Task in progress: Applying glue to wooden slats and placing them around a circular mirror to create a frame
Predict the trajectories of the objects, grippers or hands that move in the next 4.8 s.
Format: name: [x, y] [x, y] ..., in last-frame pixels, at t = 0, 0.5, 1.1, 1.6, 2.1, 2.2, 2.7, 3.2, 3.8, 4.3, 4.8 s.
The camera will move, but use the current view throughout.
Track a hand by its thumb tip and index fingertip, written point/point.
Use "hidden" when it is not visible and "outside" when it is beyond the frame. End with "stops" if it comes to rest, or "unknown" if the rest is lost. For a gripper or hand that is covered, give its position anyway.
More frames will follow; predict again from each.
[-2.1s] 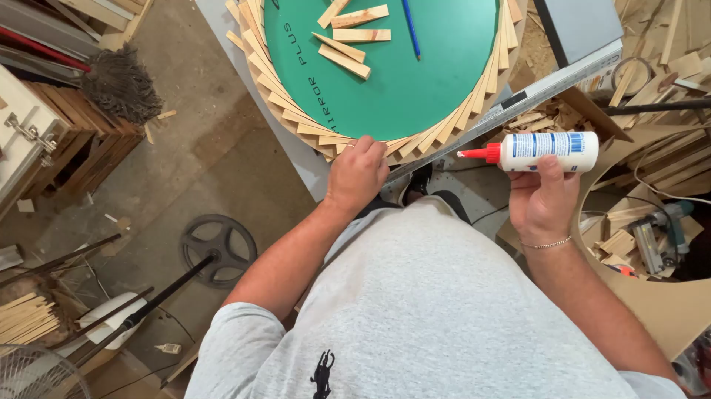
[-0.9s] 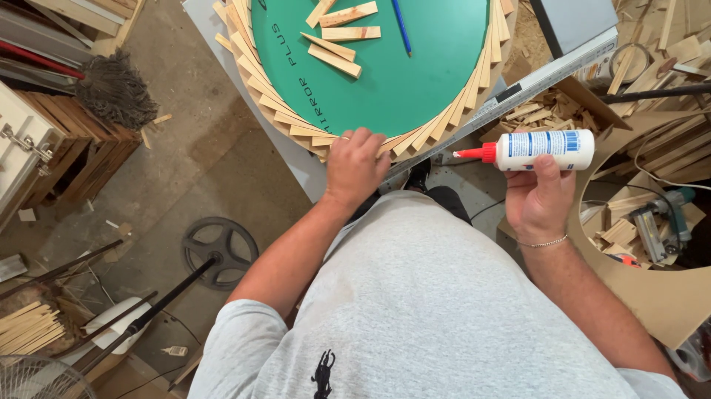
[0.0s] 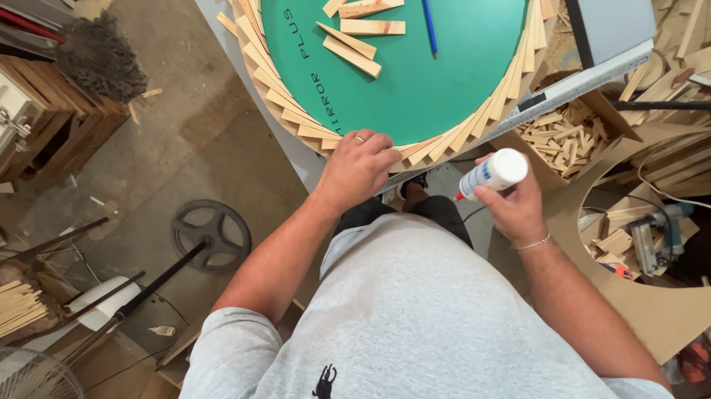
white glue bottle with red nozzle: [492, 174] [458, 189] [424, 207] [416, 207] [418, 205] [418, 205] [430, 198] [441, 196] [500, 184] [520, 193] [467, 208]
left hand: [388, 164]/[394, 161] [388, 163]/[398, 158] [397, 150]/[405, 149] [398, 155]/[405, 146] [402, 156]/[407, 155] [403, 155]/[406, 155] [400, 156]/[400, 156] [399, 152]/[402, 151] [401, 152]/[403, 153] [409, 172]/[410, 154] [412, 173]/[414, 155]
right hand: [473, 191]/[491, 159] [437, 205]/[451, 167] [411, 222]/[418, 188] [410, 222]/[411, 191] [411, 222]/[413, 192] [411, 221]/[414, 192] [416, 213]/[426, 180] [423, 212]/[433, 176] [477, 200]/[497, 165] [496, 207]/[524, 167] [446, 220]/[463, 187]

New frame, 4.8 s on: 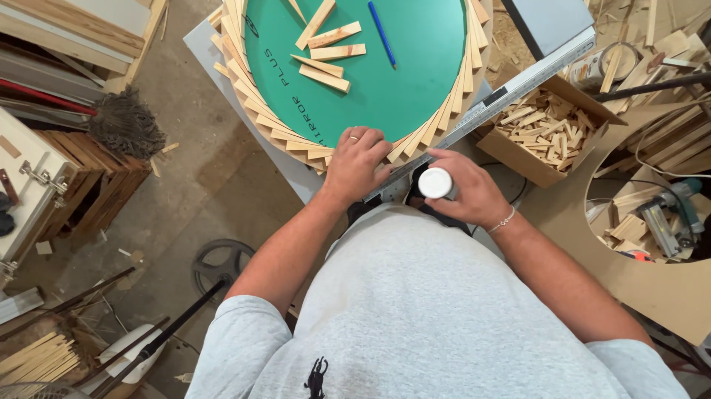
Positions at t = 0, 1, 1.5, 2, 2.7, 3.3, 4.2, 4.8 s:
white glue bottle with red nozzle: [435, 184] [426, 183] [441, 146] [439, 152] [444, 148] [438, 150] [430, 158] [495, 139]
tapered wooden slat: hidden [398, 149] [398, 149] [400, 148] [396, 153] [391, 158] [389, 162] [377, 163]
left hand: [390, 168]/[388, 150] [393, 161]/[385, 169] [391, 162]/[383, 170] [396, 158]/[386, 167] [386, 176]/[386, 164] [381, 178]/[379, 179] [383, 180]/[376, 185] [370, 185]/[365, 186]
right hand: [419, 198]/[428, 166] [414, 200]/[418, 169] [433, 165]/[432, 126] [428, 171]/[426, 135] [435, 163]/[427, 128] [430, 164]/[421, 132] [425, 171]/[413, 141] [507, 145]/[483, 119]

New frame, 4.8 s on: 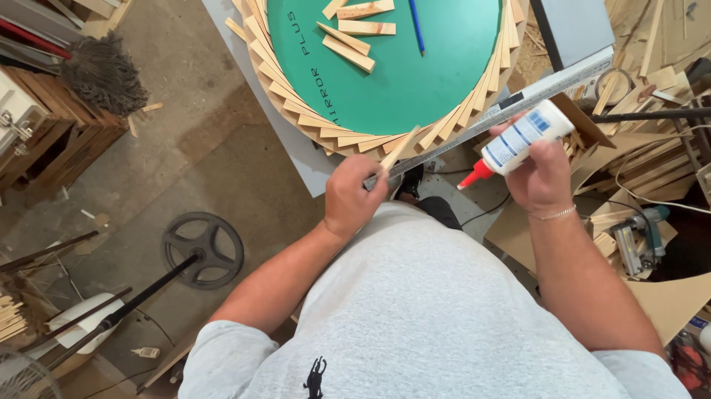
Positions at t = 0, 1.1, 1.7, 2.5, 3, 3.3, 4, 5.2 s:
white glue bottle with red nozzle: [522, 141] [506, 169] [561, 136] [508, 153] [502, 157] [469, 176] [402, 188] [506, 185]
tapered wooden slat: [399, 150] [420, 151] [423, 157] [424, 158] [425, 162] [390, 136] [363, 151] [421, 151]
left hand: [387, 172]/[382, 172] [395, 168]/[410, 156] [402, 181]/[402, 173] [404, 181]/[405, 164] [405, 179]/[408, 164] [373, 154]/[374, 143] [349, 168]/[350, 162] [396, 164]/[406, 158]
right hand: [535, 149]/[512, 119] [494, 187]/[523, 143] [595, 148]/[581, 113] [495, 167]/[525, 129] [477, 169]/[519, 129] [442, 190]/[457, 156] [396, 206]/[395, 176] [503, 206]/[519, 154]

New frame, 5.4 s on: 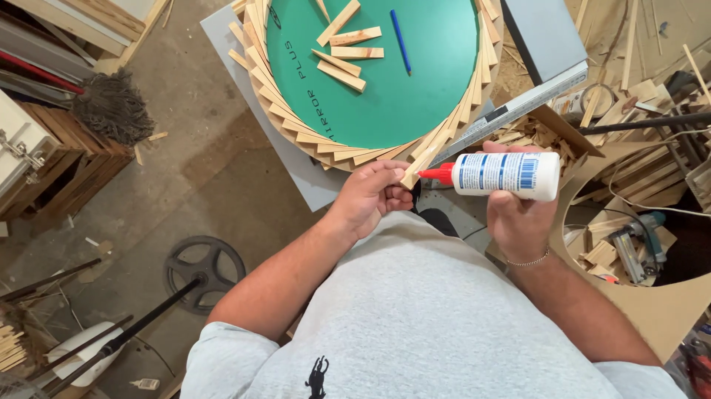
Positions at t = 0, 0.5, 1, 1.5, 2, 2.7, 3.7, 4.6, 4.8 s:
white glue bottle with red nozzle: [497, 175] [512, 163] [520, 160] [553, 156] [555, 162] [550, 160] [433, 188] [427, 187] [421, 185]
tapered wooden slat: [424, 160] [422, 158] [425, 160] [407, 157] [409, 156] [413, 149] [392, 147] [403, 146] [404, 146]
left hand: [400, 174]/[411, 167] [399, 172]/[408, 166] [399, 174]/[408, 170] [389, 175]/[386, 180] [395, 169]/[391, 177] [398, 164]/[395, 169] [385, 156]/[384, 145] [398, 164]/[396, 154] [398, 164]/[396, 157]
right hand: [499, 191]/[513, 147] [502, 174]/[528, 136] [509, 179]/[539, 144] [559, 165]/[573, 140] [561, 172]/[573, 148] [557, 167]/[567, 145] [425, 199]/[429, 171] [423, 198]/[423, 170] [417, 198]/[417, 168]

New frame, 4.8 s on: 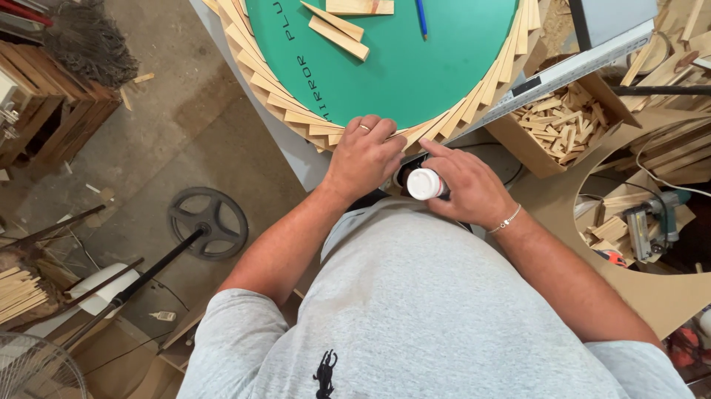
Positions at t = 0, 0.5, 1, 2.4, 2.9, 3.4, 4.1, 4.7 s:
white glue bottle with red nozzle: [424, 184] [419, 179] [426, 178] [434, 184] [437, 184] [439, 183] [476, 145] [480, 152]
tapered wooden slat: [409, 133] [406, 133] [395, 138] [413, 133] [415, 135] [425, 128] [425, 128] hidden
tapered wooden slat: [422, 132] [422, 132] [422, 132] [422, 132] [422, 132] [422, 132] [443, 137] [447, 134]
left hand: [401, 152]/[399, 145] [393, 148]/[387, 146] [371, 141]/[357, 149] [399, 150]/[392, 143] [400, 148]/[392, 144] [417, 146]/[417, 147] [418, 149]/[412, 156] [435, 149]/[428, 153]
right hand: [419, 198]/[421, 165] [417, 194]/[418, 160] [422, 192]/[422, 161] [428, 197]/[430, 165] [429, 198]/[433, 166] [429, 199]/[435, 166] [456, 163]/[470, 126] [457, 178]/[469, 131]

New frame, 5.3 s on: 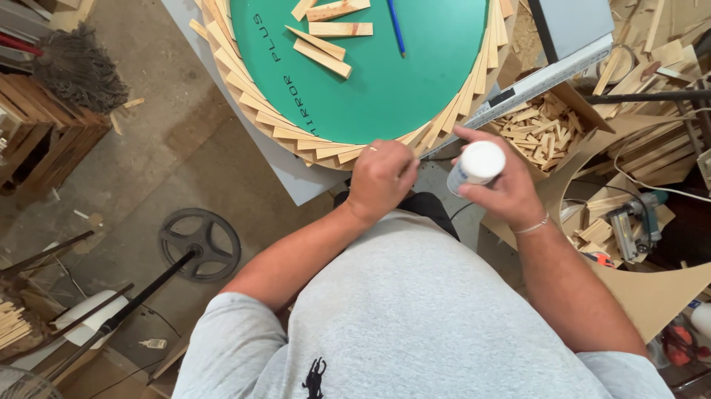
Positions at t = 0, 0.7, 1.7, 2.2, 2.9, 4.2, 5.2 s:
white glue bottle with red nozzle: [475, 167] [505, 201] [511, 175] [518, 178] [552, 165] [560, 177] [432, 188]
tapered wooden slat: [422, 140] [397, 150] [411, 175] [414, 186] [414, 144] [433, 128] [410, 143]
left hand: [415, 159]/[408, 166] [388, 152]/[384, 149] [401, 176]/[402, 165] [405, 186]/[405, 180] [401, 165]/[398, 165] [420, 139]/[415, 143] [404, 165]/[398, 141]
right hand: [453, 191]/[462, 145] [502, 228]/[532, 173] [521, 192]/[527, 145] [519, 198]/[541, 153] [556, 172]/[575, 146] [561, 189]/[579, 161] [416, 205]/[424, 170]

